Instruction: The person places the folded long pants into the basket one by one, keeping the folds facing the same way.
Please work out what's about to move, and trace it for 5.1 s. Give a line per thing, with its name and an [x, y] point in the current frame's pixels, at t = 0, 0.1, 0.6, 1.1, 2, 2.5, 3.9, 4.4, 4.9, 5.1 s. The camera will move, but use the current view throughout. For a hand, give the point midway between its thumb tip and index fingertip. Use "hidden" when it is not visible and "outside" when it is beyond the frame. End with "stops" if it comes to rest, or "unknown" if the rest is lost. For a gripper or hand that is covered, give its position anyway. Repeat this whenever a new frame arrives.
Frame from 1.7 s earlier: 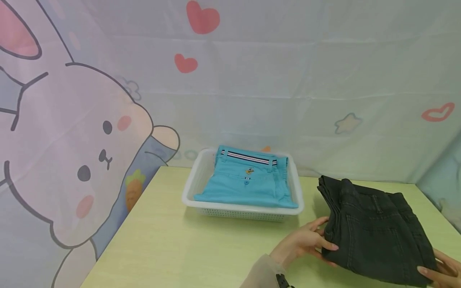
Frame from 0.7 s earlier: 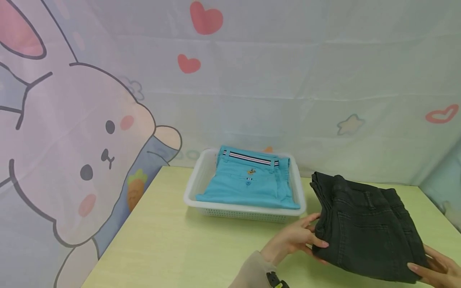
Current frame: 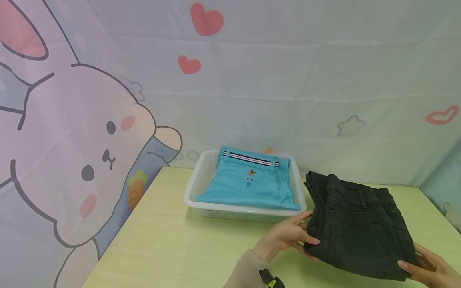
folded black jeans: [359, 226] [358, 226] [348, 222] [342, 219] [330, 214] [323, 210] [299, 201] [292, 199] [280, 194] [276, 192]
left hand: [310, 221] [308, 220] [301, 216] [296, 215] [285, 212] [277, 209] [257, 200] [252, 200] [241, 196] [237, 196]
right hand: [384, 241] [382, 240] [374, 236] [368, 233] [354, 225] [347, 223] [324, 214] [317, 212] [306, 208] [301, 206]

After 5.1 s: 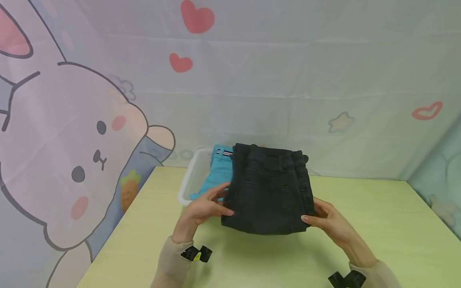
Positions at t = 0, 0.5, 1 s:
folded black jeans: [269, 190] [261, 188] [254, 184]
left hand: [231, 194] [224, 192] [218, 190]
right hand: [293, 202] [286, 199] [280, 197]

